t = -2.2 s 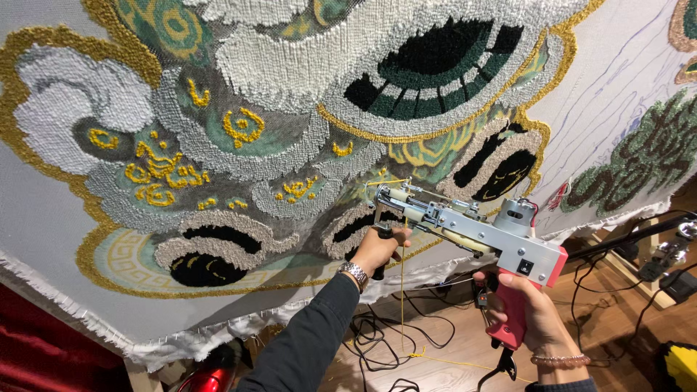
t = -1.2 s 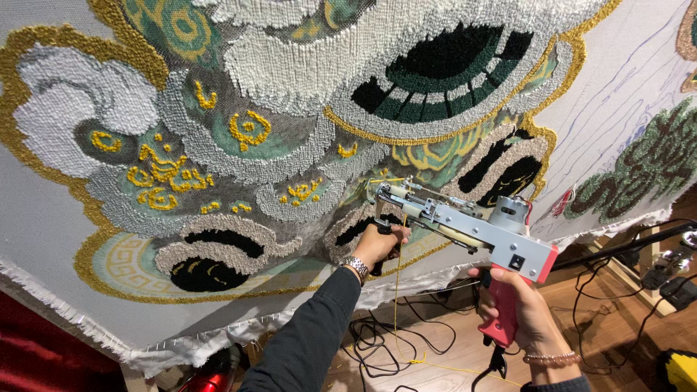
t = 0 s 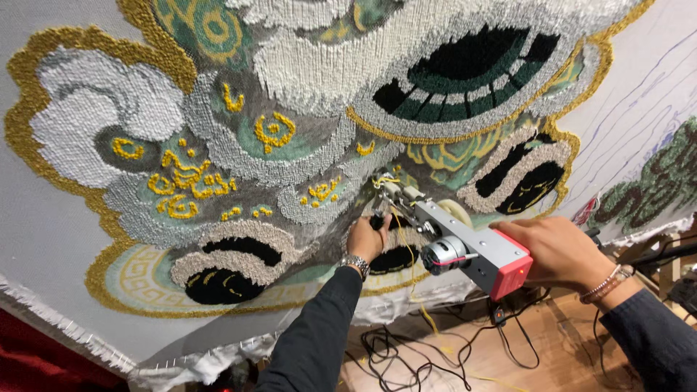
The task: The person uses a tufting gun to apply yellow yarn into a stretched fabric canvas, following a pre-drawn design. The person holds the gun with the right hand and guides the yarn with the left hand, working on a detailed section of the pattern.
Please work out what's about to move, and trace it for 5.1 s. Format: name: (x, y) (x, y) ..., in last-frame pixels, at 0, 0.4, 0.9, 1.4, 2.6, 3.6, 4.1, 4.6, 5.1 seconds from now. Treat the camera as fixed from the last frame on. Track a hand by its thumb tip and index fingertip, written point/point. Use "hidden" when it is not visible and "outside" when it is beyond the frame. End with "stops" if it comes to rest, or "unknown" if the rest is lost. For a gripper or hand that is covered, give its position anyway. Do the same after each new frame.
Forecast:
pink and silver tufting gun: (457, 237) (457, 232) (466, 234) (507, 239) (512, 246) (482, 231) (466, 228) (453, 230) (454, 226)
yellow yarn strand: (413, 281) (424, 306) (455, 290) (393, 326) (415, 294) (408, 290) (403, 284) (406, 283) (402, 277)
left hand: (387, 220)/(375, 228) (386, 219)/(377, 224) (389, 219)/(379, 230) (431, 237)/(427, 242) (426, 249)/(427, 253) (409, 235)/(413, 229) (412, 232)/(411, 236) (399, 217)/(387, 229) (393, 215)/(386, 232)
right hand: (500, 270)/(489, 226) (496, 272)/(500, 256) (494, 284)/(498, 273) (533, 288)/(532, 298) (542, 295)/(537, 304) (501, 276)/(499, 264) (499, 276)/(522, 267) (492, 270)/(494, 251) (482, 280)/(499, 268)

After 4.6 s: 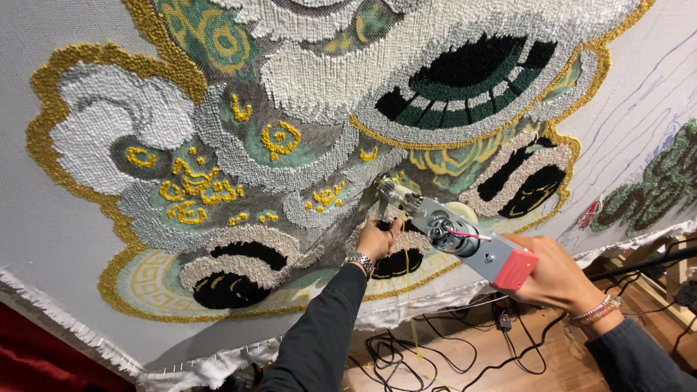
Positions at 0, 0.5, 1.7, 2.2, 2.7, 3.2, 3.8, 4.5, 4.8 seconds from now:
pink and silver tufting gun: (455, 232) (456, 229) (466, 234) (469, 241) (494, 242) (530, 248) (508, 262) (496, 251) (481, 235)
yellow yarn strand: (409, 285) (406, 280) (416, 277) (413, 299) (426, 284) (436, 292) (415, 298) (411, 292) (411, 290)
left hand: (402, 221)/(390, 233) (396, 218)/(389, 235) (392, 218)/(381, 230) (391, 221)/(379, 229) (424, 231)/(420, 226) (442, 239)/(445, 240) (426, 253)/(426, 256) (420, 249)/(415, 256) (416, 235)/(415, 238)
right hand: (493, 271)/(495, 252) (484, 281)/(501, 269) (474, 285)/(462, 281) (474, 289)/(458, 284) (515, 291)/(482, 282) (565, 301)/(521, 291) (533, 315)/(495, 303) (519, 297)/(484, 291) (497, 286)/(474, 277)

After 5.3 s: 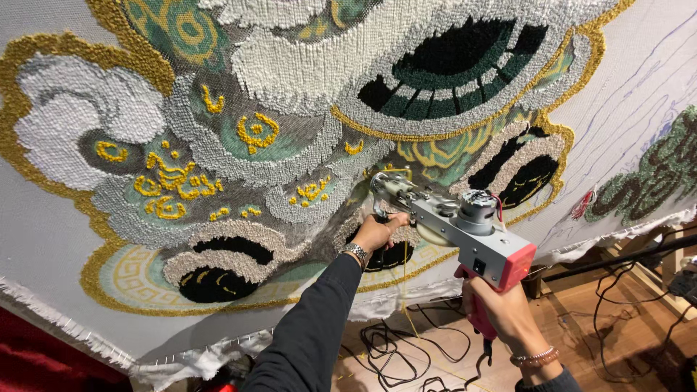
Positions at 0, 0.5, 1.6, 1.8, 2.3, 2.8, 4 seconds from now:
pink and silver tufting gun: (460, 226) (463, 230) (505, 245) (504, 243) (488, 232) (459, 223) (459, 223)
yellow yarn strand: (405, 278) (414, 275) (415, 292) (415, 291) (412, 284) (410, 278) (426, 277)
left hand: (403, 217)/(391, 226) (402, 217)/(403, 216) (424, 239)/(428, 240) (425, 241)/(424, 246) (416, 231)/(417, 229) (407, 219)/(409, 220) (404, 212)/(404, 213)
right hand: (470, 277)/(461, 279) (472, 280)/(463, 275) (532, 298)/(495, 289) (530, 295)/(494, 287) (509, 281)/(486, 269) (474, 278)/(459, 268) (475, 277)/(467, 273)

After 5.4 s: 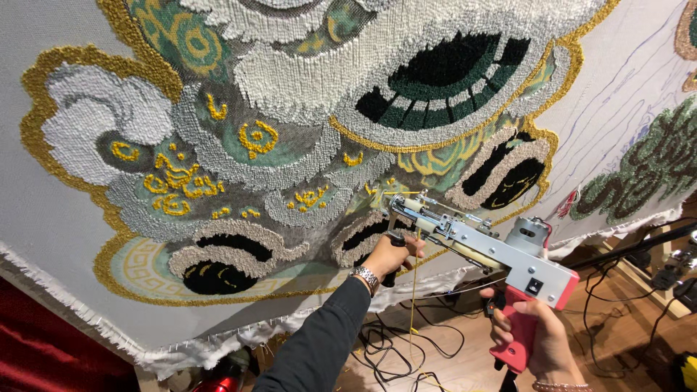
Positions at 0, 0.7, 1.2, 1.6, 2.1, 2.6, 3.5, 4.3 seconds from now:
pink and silver tufting gun: (495, 252) (476, 240) (450, 227) (447, 228) (448, 228) (447, 222) (494, 229) (520, 242)
yellow yarn strand: (414, 289) (401, 283) (386, 278) (402, 276) (411, 274) (412, 272) (454, 268) (446, 275)
left hand: (420, 242)/(422, 247) (403, 238)/(407, 240) (384, 230)/(384, 229) (377, 221)/(369, 234) (385, 217)/(376, 230) (393, 216)/(389, 225) (430, 224)/(434, 225) (434, 230)/(436, 222)
right hand: (520, 306)/(487, 293) (496, 291)/(463, 283) (456, 276)/(431, 268) (450, 269)/(433, 276) (450, 274)/(438, 278) (454, 277)/(455, 279) (519, 283)/(516, 284) (547, 303)/(530, 295)

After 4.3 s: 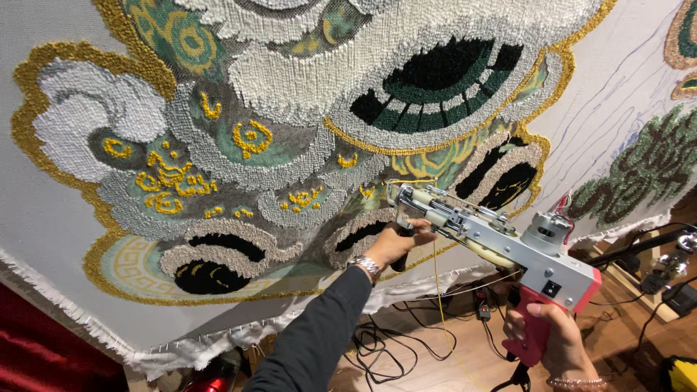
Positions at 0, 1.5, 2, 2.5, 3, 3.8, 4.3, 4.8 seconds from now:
pink and silver tufting gun: (510, 246) (505, 243) (551, 210) (459, 201) (415, 246) (399, 274) (409, 279) (432, 247)
yellow yarn strand: (437, 278) (435, 289) (455, 275) (506, 314) (548, 235) (569, 139) (556, 188) (395, 318)
left hand: (426, 233)/(428, 225) (430, 239)/(428, 240) (451, 227)/(459, 228) (378, 226)/(385, 222) (353, 271)/(359, 275) (331, 290)/(337, 298) (339, 294)/(345, 299) (358, 275)/(362, 274)
right hand: (534, 307)/(519, 298) (536, 303)/(495, 288) (464, 280)/(463, 284) (584, 301)/(606, 311) (661, 152)/(660, 162) (636, 58)/(624, 65) (583, 129)/(579, 127) (528, 272)/(490, 260)

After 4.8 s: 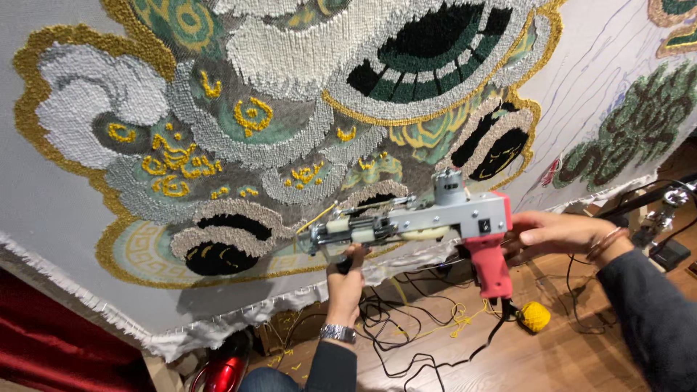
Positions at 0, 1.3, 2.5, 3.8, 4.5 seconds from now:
pink and silver tufting gun: (430, 220) (454, 208) (487, 219) (456, 204) (434, 203)
yellow yarn strand: (397, 289) (381, 289) (411, 265) (396, 260) (389, 256)
left hand: (360, 250)/(364, 250) (382, 249)/(387, 256) (409, 217)/(393, 229) (382, 200)/(368, 208) (372, 194)/(359, 203)
right hand: (523, 235)/(486, 228) (552, 217)/(483, 240) (493, 255)/(496, 257) (455, 239)/(459, 238) (428, 245)/(430, 249)

